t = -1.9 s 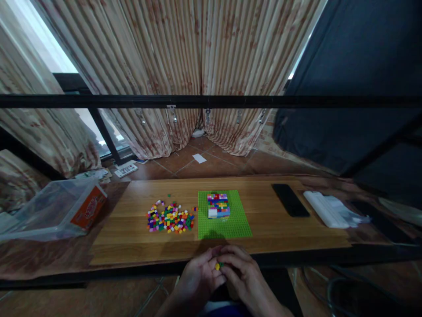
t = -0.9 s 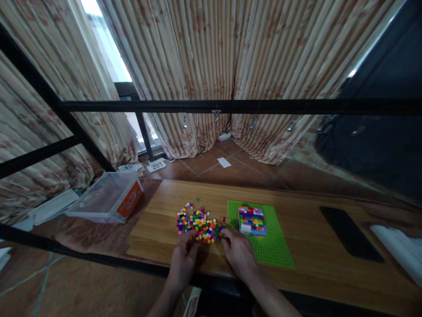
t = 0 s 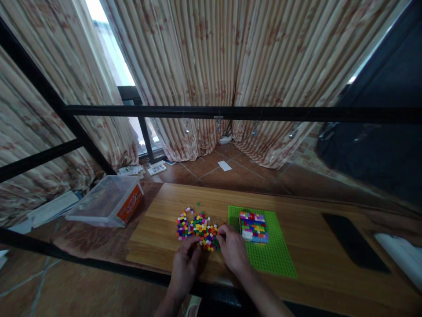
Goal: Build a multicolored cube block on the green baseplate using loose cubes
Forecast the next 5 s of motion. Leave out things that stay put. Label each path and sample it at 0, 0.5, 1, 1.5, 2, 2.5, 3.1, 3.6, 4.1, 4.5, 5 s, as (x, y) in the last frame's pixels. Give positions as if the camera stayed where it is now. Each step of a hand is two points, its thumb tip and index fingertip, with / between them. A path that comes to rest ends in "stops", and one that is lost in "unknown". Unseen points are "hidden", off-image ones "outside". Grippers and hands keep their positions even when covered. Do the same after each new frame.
green cube: hidden (222, 247) (232, 266) (238, 264) (232, 265) stops
left hand: (199, 247)/(201, 241) (223, 257)/(222, 249) (232, 271)/(232, 268) (243, 268)/(237, 268) (233, 269)/(232, 270) (232, 270)/(231, 270) (230, 269)/(229, 268) (232, 268)/(231, 269) (232, 269)/(231, 269) stops
right hand: (220, 235)/(216, 236) (224, 249)/(221, 246) (237, 268)/(231, 267) (245, 269)/(236, 268) (246, 235)/(241, 233) (246, 233)/(241, 233) (251, 240)/(244, 232) (252, 241)/(245, 231) (249, 242)/(240, 230) (249, 242)/(239, 231) (248, 238)/(239, 227)

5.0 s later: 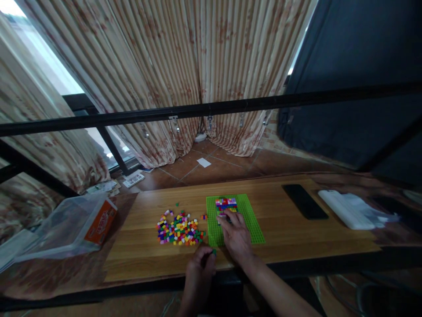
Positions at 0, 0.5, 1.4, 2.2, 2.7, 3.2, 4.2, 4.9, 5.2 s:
green cube: (214, 252) (215, 253) (213, 249) (222, 218) stops
dark blue cube: hidden hidden hidden (214, 253) (214, 253) (214, 253) (213, 250) (225, 217) (225, 216)
right hand: (225, 224)/(216, 217) (230, 227)/(222, 218) (218, 249)/(213, 252) (223, 219)/(222, 222) (225, 221)/(220, 217) (227, 224)/(219, 219) (216, 252)/(213, 257) (227, 219)/(224, 221) (227, 220)/(224, 220)

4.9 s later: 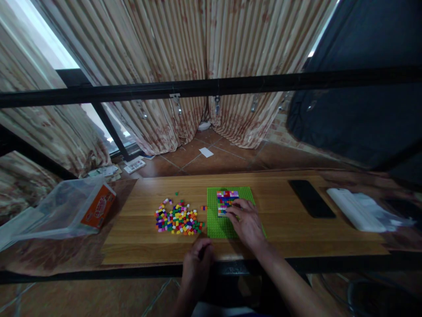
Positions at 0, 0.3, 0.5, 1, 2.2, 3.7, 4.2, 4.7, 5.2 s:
purple cube: (204, 208) (204, 208) (204, 208) (204, 208) hidden (246, 304) stops
orange cube: (206, 208) (206, 208) (206, 208) (206, 208) hidden (245, 311) stops
left hand: (212, 247)/(214, 245) (212, 247)/(214, 246) (211, 247)/(214, 246) (212, 247)/(214, 246) (203, 209)/(206, 211) (245, 305)/(246, 305) stops
right hand: (228, 212)/(225, 213) (228, 212)/(224, 212) (229, 215)/(224, 213) (232, 216)/(224, 212) (253, 250)/(246, 243) (233, 211)/(226, 211) (231, 212)/(227, 212) (234, 212)/(230, 211) (234, 216)/(227, 211)

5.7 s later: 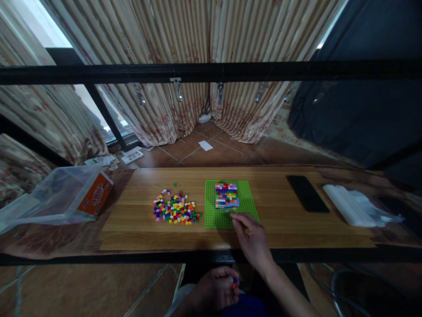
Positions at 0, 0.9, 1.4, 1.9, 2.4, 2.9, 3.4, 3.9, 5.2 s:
purple cube: (235, 281) (229, 254) (230, 202) (228, 201) (229, 201) hidden hidden hidden hidden
orange cube: (234, 286) (229, 260) hidden hidden hidden (196, 230) (194, 230) (206, 226) (232, 203)
left hand: (234, 280)/(236, 277) (227, 254)/(226, 248) (200, 226)/(199, 226) stops
right hand: (235, 221)/(228, 216) (234, 248)/(226, 246) (233, 204)/(230, 204) (230, 201)/(230, 202) (230, 202)/(230, 205) (220, 224)/(214, 223) (198, 231)/(193, 227) (210, 228)/(205, 226) (234, 205)/(233, 205)

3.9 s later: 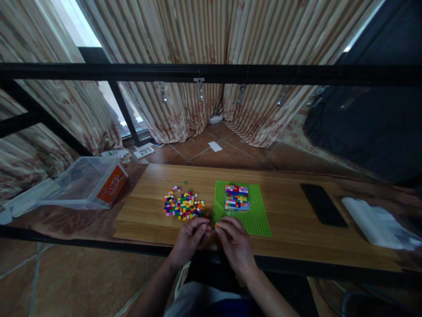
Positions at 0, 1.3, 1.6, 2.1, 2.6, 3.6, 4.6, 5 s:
orange cube: (216, 226) (242, 206) (243, 203) (240, 204) hidden hidden hidden hidden
left hand: (208, 226)/(210, 224) (209, 226)/(209, 224) (209, 226)/(208, 224) (209, 226)/(208, 223) (199, 231)/(203, 234) (203, 228)/(201, 226) (212, 225)/(212, 224) (223, 228)/(222, 233)
right hand: (219, 228)/(214, 226) (244, 208)/(244, 208) (246, 202)/(246, 204) (242, 202)/(244, 205) (217, 219)/(210, 218) (206, 215)/(199, 216) (211, 219)/(210, 217) (221, 225)/(219, 218)

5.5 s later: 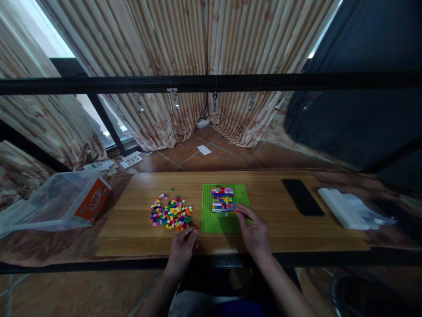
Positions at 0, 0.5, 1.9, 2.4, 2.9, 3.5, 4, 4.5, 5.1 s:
red cube: (198, 233) (198, 232) (198, 231) (198, 231) (199, 234) (233, 213) (231, 207) stops
left hand: (202, 229)/(202, 236) (202, 230)/(200, 239) (201, 230)/(200, 241) (200, 230)/(200, 241) (200, 233)/(200, 246) (202, 233)/(204, 239) stops
right hand: (238, 213)/(234, 209) (234, 210)/(228, 206) (231, 203)/(232, 199) (237, 206)/(235, 203) (202, 235)/(195, 232) (234, 215)/(232, 214) (232, 208)/(232, 208) (237, 205)/(237, 203) (233, 204)/(233, 202)

